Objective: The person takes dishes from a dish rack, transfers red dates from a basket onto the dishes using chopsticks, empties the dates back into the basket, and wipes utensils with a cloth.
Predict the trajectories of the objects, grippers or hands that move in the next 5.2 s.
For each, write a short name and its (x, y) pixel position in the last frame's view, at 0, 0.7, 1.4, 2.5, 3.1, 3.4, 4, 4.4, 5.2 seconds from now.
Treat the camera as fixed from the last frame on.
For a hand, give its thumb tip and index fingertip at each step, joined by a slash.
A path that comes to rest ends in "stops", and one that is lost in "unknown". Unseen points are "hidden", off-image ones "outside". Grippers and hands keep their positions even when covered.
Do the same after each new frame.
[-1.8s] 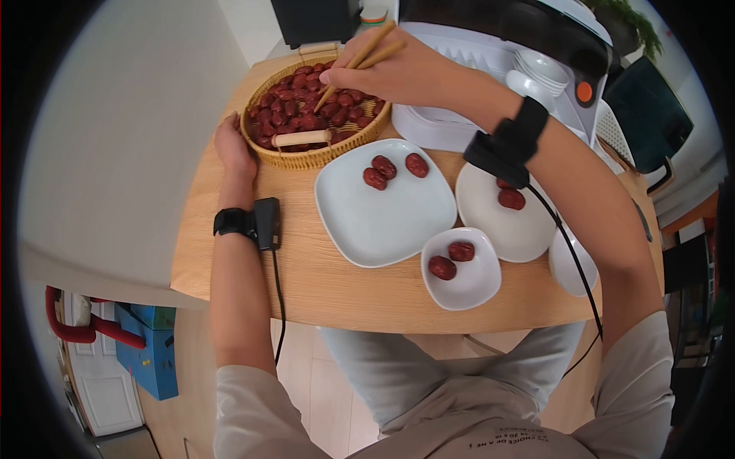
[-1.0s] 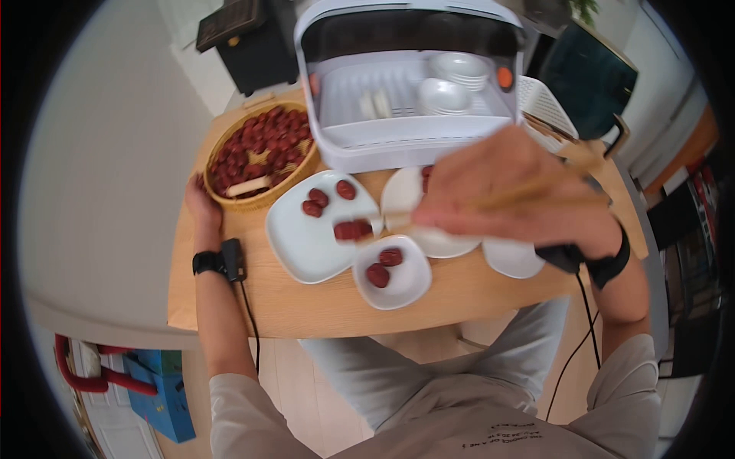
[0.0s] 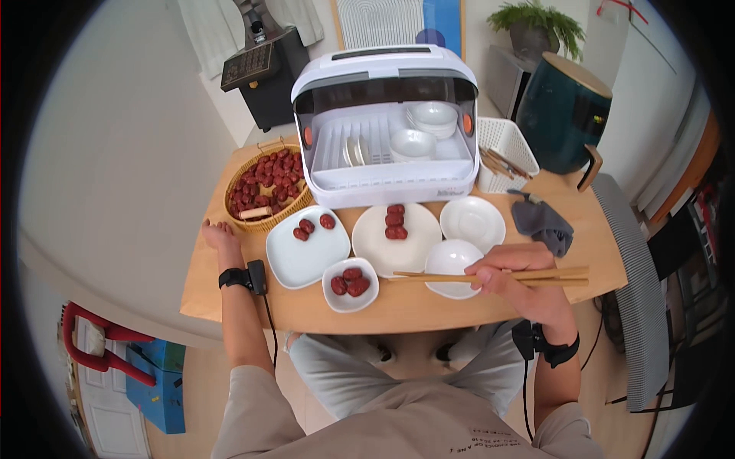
pair of wooden chopsticks: (494, 278) (273, 155) (262, 166) (441, 220) (475, 245) (413, 222) (283, 191) (278, 191) (508, 264)
red date: hidden hidden hidden (394, 238) (442, 265) stops
left hand: (206, 216)/(214, 221) (216, 206)/(222, 202) (215, 203)/(220, 202) (216, 208)/(221, 204) (213, 212)/(218, 206) (219, 205)/(222, 204) stops
right hand: (478, 273)/(475, 276) (260, 158)/(272, 162) (251, 165)/(263, 171) (441, 219)/(438, 215) (471, 247)/(467, 240) (407, 210)/(407, 213) (279, 190)/(279, 186) (270, 195)/(274, 193) (509, 256)/(512, 259)

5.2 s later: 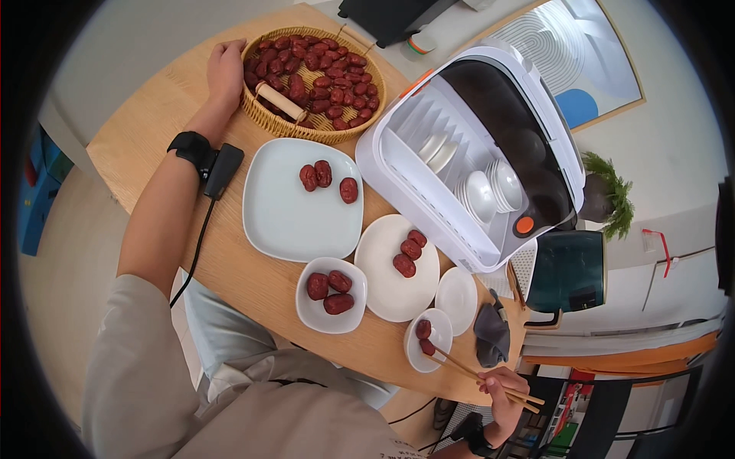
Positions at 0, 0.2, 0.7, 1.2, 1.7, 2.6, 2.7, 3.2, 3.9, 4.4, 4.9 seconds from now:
pair of wooden chopsticks: (482, 379) (510, 356) (366, 94) (338, 101) (493, 365) (482, 244) (441, 153) (336, 51) (499, 365) (515, 325) (363, 51)
red date: hidden hidden hidden hidden (441, 322) (432, 335) stops
red date: hidden hidden hidden hidden hidden hidden hidden hidden (473, 317) (451, 296) (451, 296)
left hand: (238, 39)/(242, 44) (240, 39)/(242, 44) (243, 41)/(240, 47) (244, 42)/(242, 47) (241, 43)/(241, 46) (247, 47)/(243, 45) (247, 47)/(242, 46) (248, 48)/(244, 46) (243, 46)/(243, 43) (245, 47)/(244, 45) (251, 49)/(244, 46)
right hand: (491, 377)/(485, 376) (523, 355)/(510, 354) (359, 93)/(362, 98) (330, 97)/(331, 100) (509, 362)/(496, 361) (499, 244)/(488, 235) (450, 149)/(442, 152) (325, 42)/(331, 54) (506, 358)/(500, 355) (526, 333)/(519, 321) (349, 41)/(354, 51)

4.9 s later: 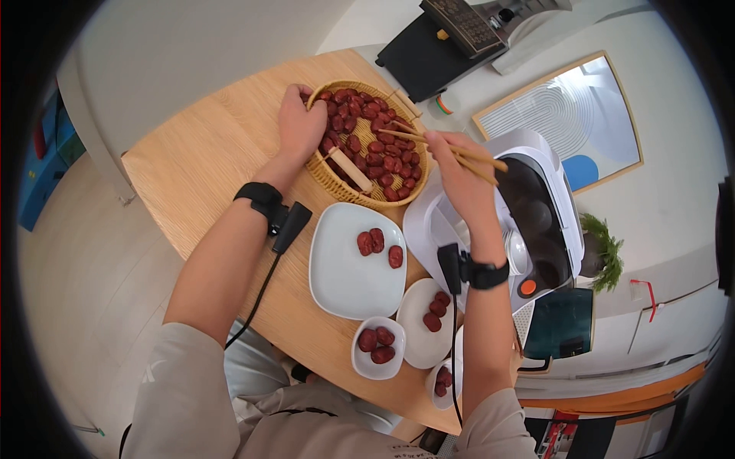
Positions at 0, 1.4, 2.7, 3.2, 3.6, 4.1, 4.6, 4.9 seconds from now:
pair of wooden chopsticks: (441, 147) (433, 153) (500, 290) (419, 154) (511, 310) (500, 403) (529, 338) (457, 180)
red date: hidden (389, 123) hidden hidden (472, 353) stops
red date: hidden hidden hidden (396, 147) (457, 245) (474, 366) (468, 361) (468, 361)
left hand: (319, 101)/(309, 94) (316, 100)/(308, 93) (315, 96)/(308, 91) (318, 98)/(311, 94) (318, 95)/(308, 91) (310, 89)/(307, 86) (318, 92)/(314, 92) (322, 93)/(317, 97)
right hand: (433, 137)/(431, 141) (426, 149)/(427, 148) (503, 287)/(498, 283) (413, 146)/(413, 150) (512, 311)/(514, 302) (502, 397)/(501, 396) (532, 338)/(534, 330) (450, 175)/(451, 174)

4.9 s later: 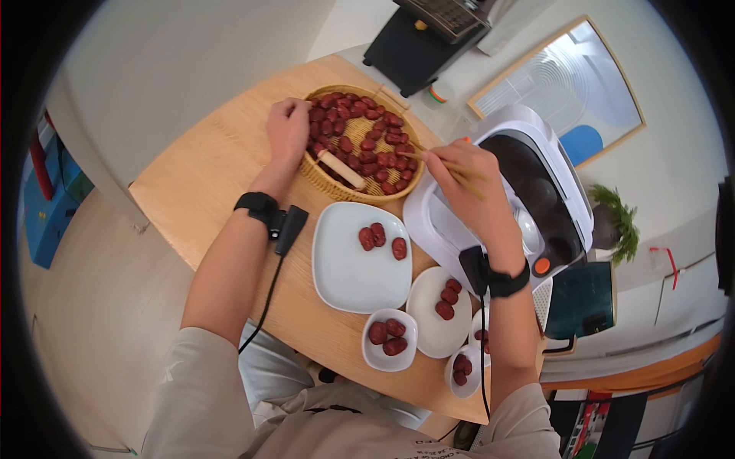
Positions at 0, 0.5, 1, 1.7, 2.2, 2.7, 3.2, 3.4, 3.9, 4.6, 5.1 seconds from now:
pair of wooden chopsticks: (441, 164) (409, 134) (441, 304) (411, 104) (371, 103) (449, 183) (444, 141) (383, 98) (427, 144) (531, 362) (448, 165)
red date: hidden (396, 133) (376, 272) (383, 255) stops
red date: hidden hidden hidden hidden hidden (372, 195) (363, 256) stops
red date: hidden hidden hidden hidden hidden hidden hidden hidden (372, 131) (460, 316) (466, 319)
left hand: (306, 101)/(303, 106) (307, 102)/(302, 107) (307, 102)/(302, 108) (307, 102)/(303, 109) (306, 102)/(302, 109) (307, 103)/(302, 109) (302, 101)/(304, 107) (296, 99)/(304, 107) (304, 95)/(307, 107) (296, 97)/(312, 102) (291, 100)/(304, 102)
right hand: (432, 160)/(434, 158) (403, 132)/(405, 134) (426, 301)/(424, 292) (402, 100)/(408, 108) (359, 101)/(373, 109) (434, 175)/(433, 180) (424, 136)/(428, 146) (368, 91)/(374, 105) (420, 140)/(420, 143) (529, 358)/(522, 354) (440, 158)/(437, 166)

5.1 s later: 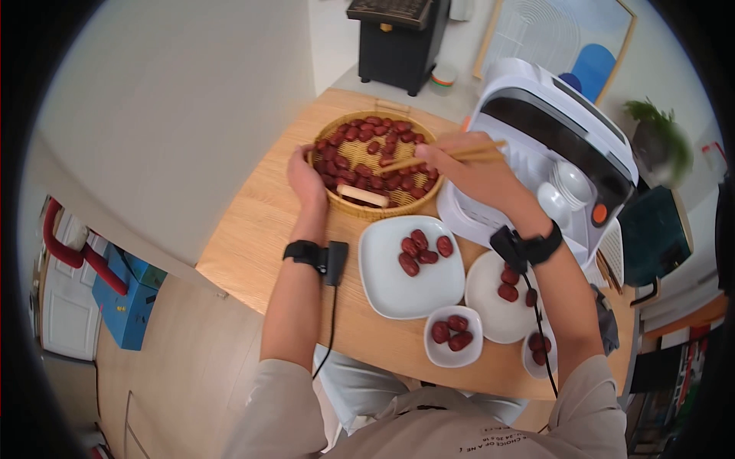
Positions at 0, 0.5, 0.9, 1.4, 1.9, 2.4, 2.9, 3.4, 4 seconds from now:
pair of wooden chopsticks: (439, 157) (379, 141) (572, 267) (591, 334) (517, 210) (353, 113) (463, 149) (606, 354) (581, 302)
red date: hidden (343, 153) (481, 239) (524, 303) hidden hidden hidden (522, 289) (522, 289)
red date: hidden hidden hidden hidden hidden hidden (385, 140) (574, 313) hidden
right hand: (426, 155)/(431, 161) (364, 144)/(373, 147) (567, 263)/(560, 260) (589, 332)/(587, 329) (506, 208)/(502, 207) (341, 105)/(362, 123) (450, 144)/(446, 143) (608, 349)/(606, 345) (575, 300)/(576, 291)

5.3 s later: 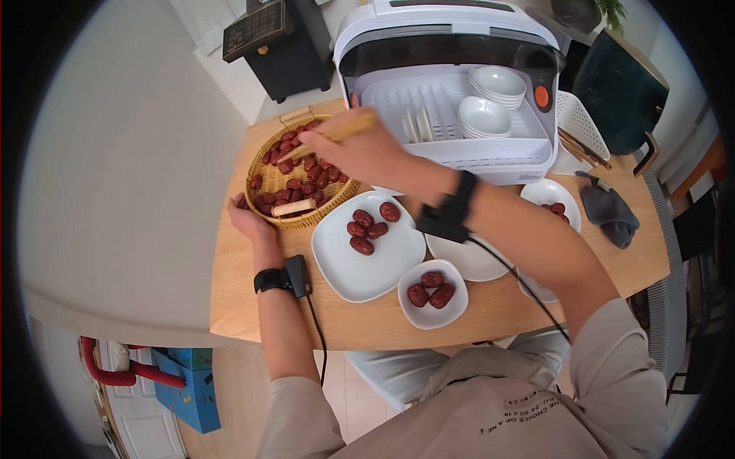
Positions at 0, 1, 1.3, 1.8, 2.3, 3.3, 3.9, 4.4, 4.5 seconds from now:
pair of wooden chopsticks: (324, 139) (603, 232) (407, 199) (277, 173) (494, 313) (353, 166) (306, 148) (386, 147) (424, 140)
red date: (285, 164) (545, 225) (545, 225) (545, 225) (545, 225) (545, 225) (545, 225) hidden hidden
red date: hidden hidden hidden (281, 194) (423, 311) (431, 313) stops
red date: hidden hidden hidden hidden hidden hidden (300, 176) (335, 190) (367, 186)
right hand: (308, 142)/(315, 140) (610, 231)/(604, 224) (385, 204)/(390, 197) (268, 184)/(290, 181) (477, 324)/(473, 305) (330, 175)/(342, 169) (296, 159)/(310, 157) (378, 188)/(376, 190) (427, 187)/(425, 186)

